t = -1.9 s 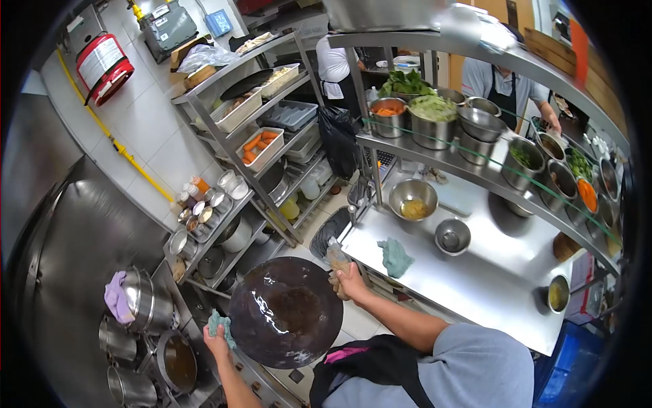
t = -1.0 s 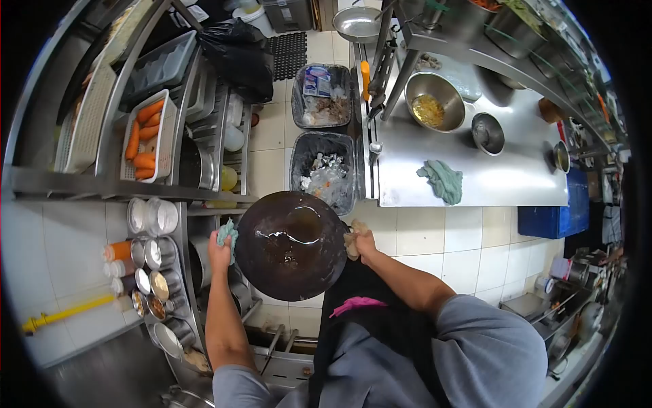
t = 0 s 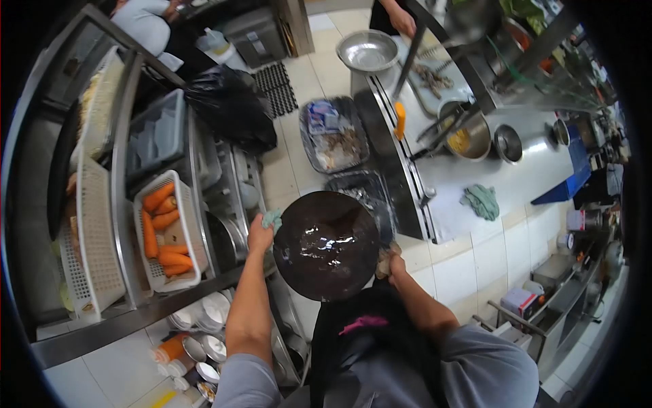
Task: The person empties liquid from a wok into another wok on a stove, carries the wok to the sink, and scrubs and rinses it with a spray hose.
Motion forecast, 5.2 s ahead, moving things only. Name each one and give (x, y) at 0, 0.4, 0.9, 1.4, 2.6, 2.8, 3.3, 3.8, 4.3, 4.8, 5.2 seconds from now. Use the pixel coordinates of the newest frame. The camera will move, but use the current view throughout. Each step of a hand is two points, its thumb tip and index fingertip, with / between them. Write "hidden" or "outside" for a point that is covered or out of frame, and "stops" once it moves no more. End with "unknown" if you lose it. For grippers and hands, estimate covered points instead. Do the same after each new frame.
black wok: (326, 246) (282, 196) (258, 81) (251, 13) outside outside outside outside outside outside outside
teal cloth: (272, 220) (199, 182) (185, 91) (201, 21) outside outside outside outside (164, 3) (170, 6) (171, 12)
brown rag: (386, 261) (381, 188) (345, 46) outside outside outside outside outside outside outside outside
left hand: (271, 220)/(265, 215) (202, 183)/(195, 178) (186, 90)/(181, 87) (202, 20)/(200, 16) outside outside outside outside (165, 2)/(161, 4) (171, 4)/(169, 5) (171, 11)/(170, 12)
right hand: (393, 245)/(384, 248) (388, 166)/(381, 167) (348, 25)/(346, 32) outside outside outside outside outside outside outside outside

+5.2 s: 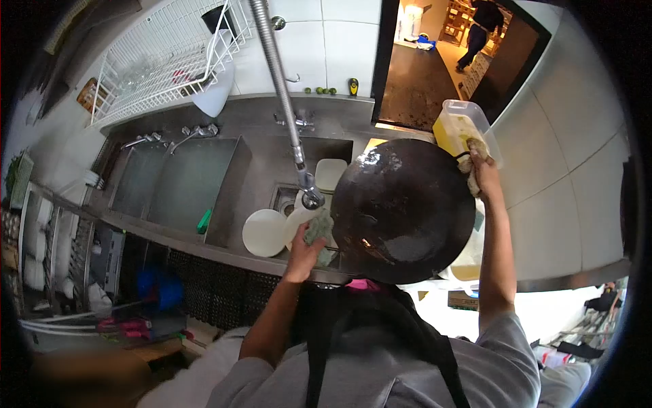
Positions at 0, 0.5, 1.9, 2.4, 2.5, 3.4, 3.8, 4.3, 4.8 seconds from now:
black wok: (403, 211) (397, 217) (344, 300) (310, 313) (321, 320) (342, 306) (346, 293) stops
teal cloth: (320, 232) (314, 223) (311, 222) outside outside hidden hidden outside outside
brown rag: (473, 165) (482, 186) (404, 351) hidden hidden hidden (360, 370) (353, 370) (360, 368)
left hand: (323, 236)/(315, 220) (313, 226)/(313, 210) (295, 226)/(313, 215) outside outside outside (256, 179)/(262, 179) (285, 120)/(283, 117) (308, 194)/(311, 196)
right hand: (474, 146)/(471, 153) (484, 171)/(481, 177) (399, 345)/(406, 348) (382, 361)/(384, 361) (376, 353)/(383, 353) (370, 367)/(367, 361) (374, 370)/(387, 367) (368, 373)/(379, 372) (374, 371)/(378, 368)

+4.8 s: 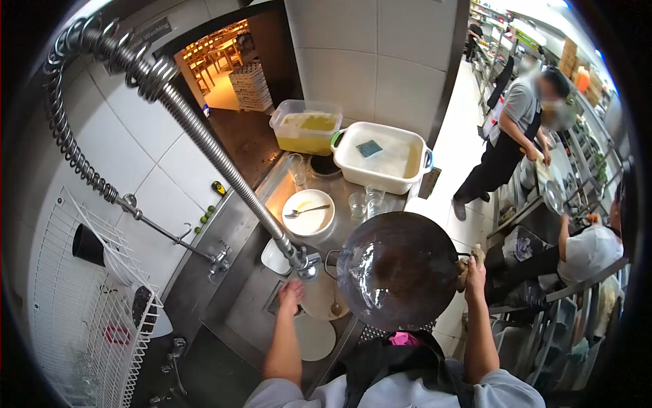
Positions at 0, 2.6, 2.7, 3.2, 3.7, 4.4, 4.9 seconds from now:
black wok: (397, 271) (398, 271) (396, 271) (394, 271) (367, 277) (245, 314) (258, 323)
brown rag: (468, 267) (464, 270) (467, 267) (465, 259) (401, 228) (241, 275) (257, 288)
spray nozzle with metal hose: (303, 262) (303, 262) (303, 262) (303, 262) (249, 309) (218, 347) (215, 341)
left hand: (292, 279)/(294, 278) (305, 274)/(307, 271) (304, 275)/(305, 270) (286, 252)/(274, 231) (234, 277)/(239, 294) (180, 335)/(190, 352) (180, 340)/(189, 355)
right hand: (472, 254)/(470, 252) (466, 257)/(466, 251) (470, 254)/(468, 249) (468, 246)/(468, 240) (398, 222)/(398, 216) (233, 273)/(244, 261) (251, 286)/(260, 280)

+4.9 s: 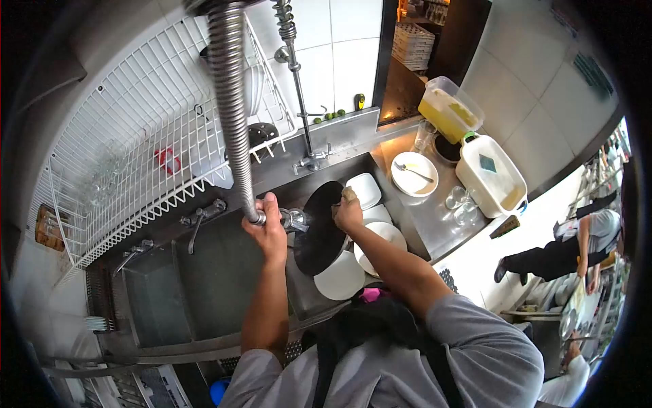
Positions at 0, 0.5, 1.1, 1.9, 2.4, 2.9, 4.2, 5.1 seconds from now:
black wok: (321, 231) (330, 229) (335, 225) (330, 221) (331, 216) (333, 218) (330, 213) (345, 209)
brown rag: (344, 201) (361, 231) (360, 238) (358, 239) (359, 238) (360, 238) (364, 241) (390, 244)
spray nozzle with metal hose: (286, 218) (304, 209) (303, 204) (315, 214) (305, 236) (268, 248) (309, 224) (318, 225)
left hand: (270, 193)/(266, 213) (277, 181)/(277, 202) (288, 181)/(288, 201) (288, 177)/(286, 196) (283, 191)/(282, 209) (258, 202)/(256, 224) (279, 181)/(281, 201) (291, 182)/(292, 199)
right hand: (341, 196)/(350, 196) (363, 215)/(359, 221) (366, 223)/(361, 225) (364, 225)/(359, 229) (367, 235)/(364, 232) (365, 234)/(361, 233) (370, 230)/(364, 234) (394, 234)/(395, 235)

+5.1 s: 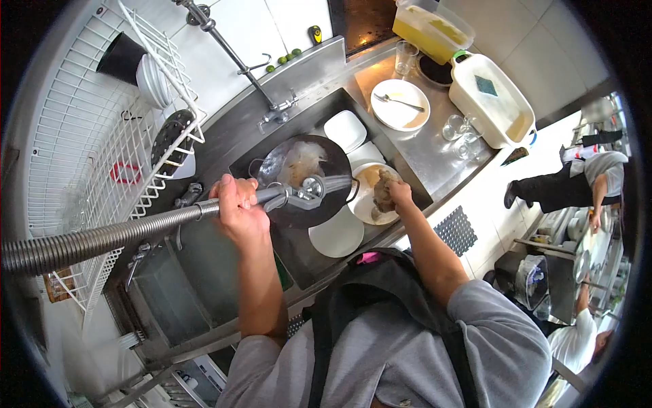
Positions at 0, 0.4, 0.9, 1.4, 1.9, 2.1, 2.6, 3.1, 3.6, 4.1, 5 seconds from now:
black wok: (305, 181) (305, 181) (312, 178) (310, 192) (336, 173) (361, 169) (383, 154) (365, 151) (367, 166) (330, 209) (289, 198)
brown rag: (384, 192) (375, 197) (348, 194) (292, 151) (343, 99) (352, 87) (376, 64) (362, 68) (366, 81) (314, 126) (339, 183)
spray nozzle with metal hose: (292, 193) (279, 176) (263, 217) (259, 221) (302, 239) (327, 228) (334, 218) (330, 235) (273, 239) (234, 222) (248, 200)
left hand: (225, 176)/(234, 195) (233, 174)/(243, 196) (216, 205)/(225, 229) (203, 226)/(214, 248) (243, 242)/(248, 260) (274, 241)/(277, 260) (304, 255)/(300, 269) (286, 242)/(291, 253) (242, 245)/(248, 248) (188, 252)/(202, 253) (184, 218)/(197, 219)
right hand: (387, 180)/(389, 180) (378, 185)/(379, 189) (347, 178)/(343, 184) (287, 133)/(289, 137) (333, 80)/(334, 83) (344, 64)/(345, 73) (366, 46)/(352, 56) (357, 48)/(345, 50) (360, 59)/(355, 65) (306, 113)/(309, 114) (337, 176)/(341, 175)

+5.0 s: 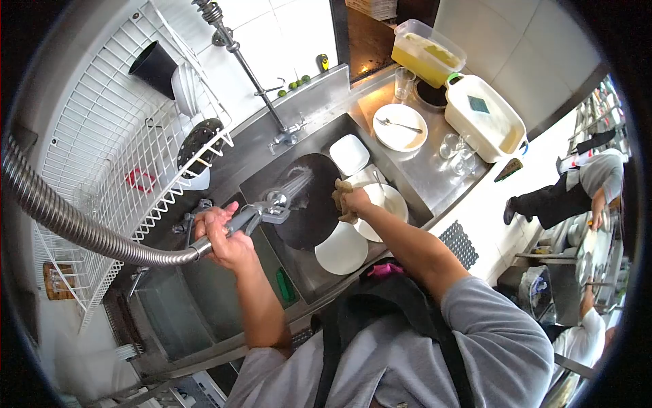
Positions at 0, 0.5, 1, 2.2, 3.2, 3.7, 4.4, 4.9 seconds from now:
brown rag: (344, 201) (352, 201) (351, 201) (348, 205) (350, 207) (335, 203) (326, 203) (345, 216)
spray nozzle with metal hose: (261, 211) (288, 235) (294, 227) (297, 211) (312, 201) (354, 215) (354, 215) (341, 196)
left hand: (208, 213)/(220, 216) (224, 205)/(227, 224) (221, 214)/(226, 232) (243, 190)/(244, 205) (296, 215)/(289, 201) (271, 144)/(280, 148) (283, 220)/(294, 188) (296, 154)/(297, 176)
right hand: (343, 194)/(347, 193) (351, 197)/(356, 197) (349, 195)/(355, 194) (349, 196)/(349, 199) (350, 197)/(349, 201) (332, 222)/(330, 210) (323, 210)/(317, 204) (340, 209)/(336, 208)

